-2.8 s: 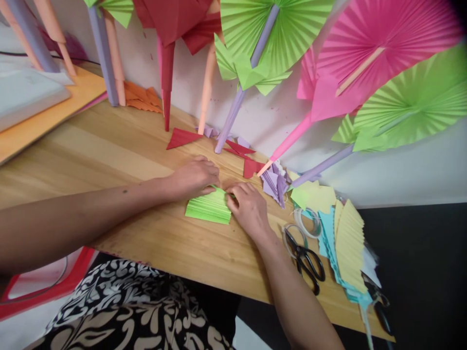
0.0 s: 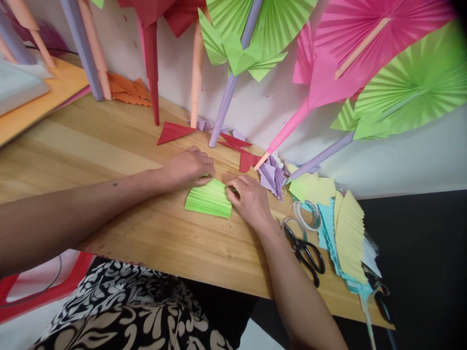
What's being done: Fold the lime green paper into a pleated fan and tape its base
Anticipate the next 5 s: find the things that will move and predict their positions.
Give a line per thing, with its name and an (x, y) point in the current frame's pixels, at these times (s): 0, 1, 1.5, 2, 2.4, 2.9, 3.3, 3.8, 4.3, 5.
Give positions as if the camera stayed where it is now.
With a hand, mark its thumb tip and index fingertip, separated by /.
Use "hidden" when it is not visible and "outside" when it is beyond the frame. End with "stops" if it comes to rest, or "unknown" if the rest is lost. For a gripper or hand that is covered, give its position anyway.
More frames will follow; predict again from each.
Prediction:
left hand: (212, 177)/(208, 179) (215, 182)/(210, 185) (212, 188)/(211, 188) (213, 186)/(207, 188) (212, 190)/(208, 189) (210, 184)/(207, 185) (206, 180)/(214, 185) (211, 186)/(207, 189) (209, 183)/(202, 185) (209, 183)/(204, 186)
right hand: (228, 186)/(226, 189) (231, 192)/(227, 193) (231, 192)/(226, 193) (227, 197)/(227, 196) (230, 194)/(228, 197) stops

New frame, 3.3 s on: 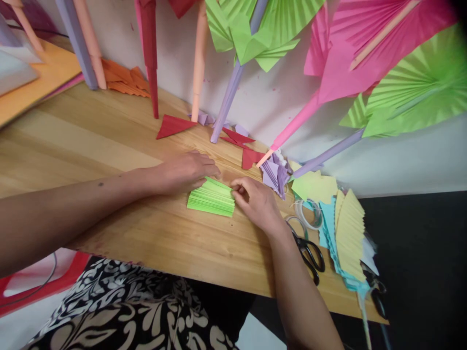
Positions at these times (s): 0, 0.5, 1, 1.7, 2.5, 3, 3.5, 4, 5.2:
lime green pleated paper: (212, 197) (214, 199) (214, 197) (213, 200) (217, 187) (216, 183) (217, 183) (214, 193) (214, 195)
left hand: (207, 177)/(216, 182) (213, 184)/(208, 186) (210, 180)/(203, 182) (211, 180)/(205, 183) (219, 176)/(226, 148) (220, 180)/(224, 151) (214, 162)/(219, 142) (213, 177)/(216, 176) (210, 173)/(206, 177)

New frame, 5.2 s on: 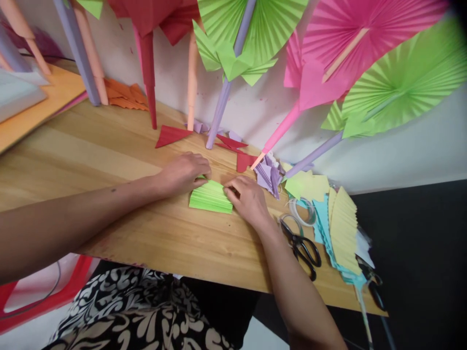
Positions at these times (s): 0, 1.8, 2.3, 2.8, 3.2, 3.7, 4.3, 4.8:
lime green pleated paper: (212, 197) (210, 201) (218, 189) (214, 186) (213, 183) (213, 185) (211, 195) (211, 198)
left hand: (207, 177)/(204, 181) (206, 184)/(198, 189) (209, 171)/(214, 159) (210, 173)/(214, 147) (206, 164)/(209, 142) (208, 170)/(211, 144) (209, 182)/(211, 181) (208, 185)/(207, 184)
right hand: (226, 187)/(225, 191) (228, 191)/(229, 197) (236, 185)/(232, 187) (234, 183)/(230, 186) (236, 183)/(231, 186) (234, 184)/(231, 186) (229, 188)/(227, 190) (229, 191)/(226, 191)

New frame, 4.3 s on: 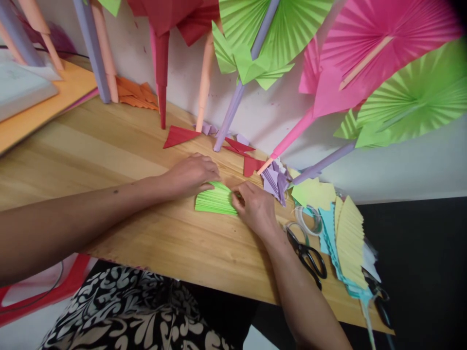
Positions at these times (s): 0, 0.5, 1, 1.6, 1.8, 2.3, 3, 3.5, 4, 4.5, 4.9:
left hand: (215, 185)/(217, 185) (214, 188)/(213, 187) (212, 187)/(213, 191) (206, 181)/(207, 184) (206, 179)/(204, 184) (208, 180)/(203, 185) (208, 180)/(203, 186) (217, 187)/(212, 189) (217, 187)/(210, 190) (216, 186)/(211, 190) (212, 178)/(209, 182)
right hand: (235, 193)/(233, 195) (234, 195)/(232, 196) (225, 194)/(225, 196) (238, 196)/(235, 197) (237, 195)/(234, 194) (236, 196)/(231, 197) (235, 194)/(231, 194) (236, 194)/(230, 195) (234, 194)/(227, 194) (233, 195)/(227, 195) (245, 187)/(242, 181)

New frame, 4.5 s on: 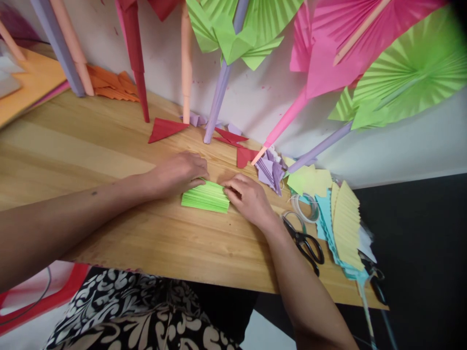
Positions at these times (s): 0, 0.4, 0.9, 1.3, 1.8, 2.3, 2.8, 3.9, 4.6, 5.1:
lime green pleated paper: (207, 197) (210, 187) (213, 187) (212, 188) (206, 193) (206, 195) (207, 196) (219, 175) (215, 176) (211, 183)
left hand: (208, 180)/(203, 185) (203, 172)/(200, 176) (206, 171)/(203, 176) (205, 173)/(201, 178) (202, 177)/(197, 182) (205, 178)/(201, 183) (206, 179)/(201, 186) (208, 161)/(211, 152) (211, 169)/(211, 146) (206, 162)/(210, 154)
right hand: (226, 188)/(220, 189) (238, 179)/(235, 173) (228, 181)/(232, 164) (230, 182)/(230, 168) (224, 185)/(222, 190) (223, 185)/(224, 191) (225, 186)/(223, 191) (241, 179)/(236, 179) (238, 179)/(233, 179) (231, 185)/(227, 185)

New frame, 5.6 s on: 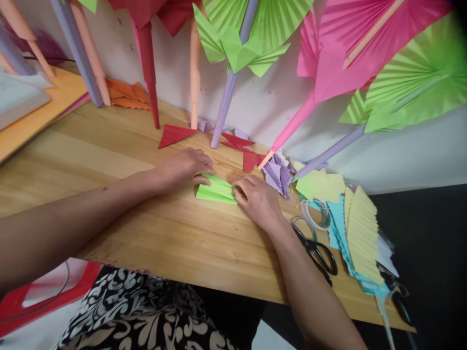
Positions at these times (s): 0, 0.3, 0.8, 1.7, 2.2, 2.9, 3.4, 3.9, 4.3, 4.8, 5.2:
lime green pleated paper: (217, 190) (218, 198) (217, 201) stops
left hand: (214, 182)/(213, 178) (217, 188)/(216, 184) (213, 188)/(210, 187) (214, 186)/(203, 190) (213, 188)/(201, 192) (213, 192)/(210, 191) (207, 187)/(204, 191) (205, 185)/(198, 191) (204, 185)/(197, 191) (205, 185)/(199, 191) (210, 186)/(203, 192)
right hand: (237, 187)/(233, 189) (240, 193)/(236, 194) (236, 192)/(234, 195) (235, 193)/(233, 197) (230, 200)/(232, 196) (233, 196)/(233, 200) (234, 196)/(232, 199) (231, 197)/(230, 196) (229, 200)/(231, 197) (229, 195)/(229, 197) (229, 194)/(229, 197)

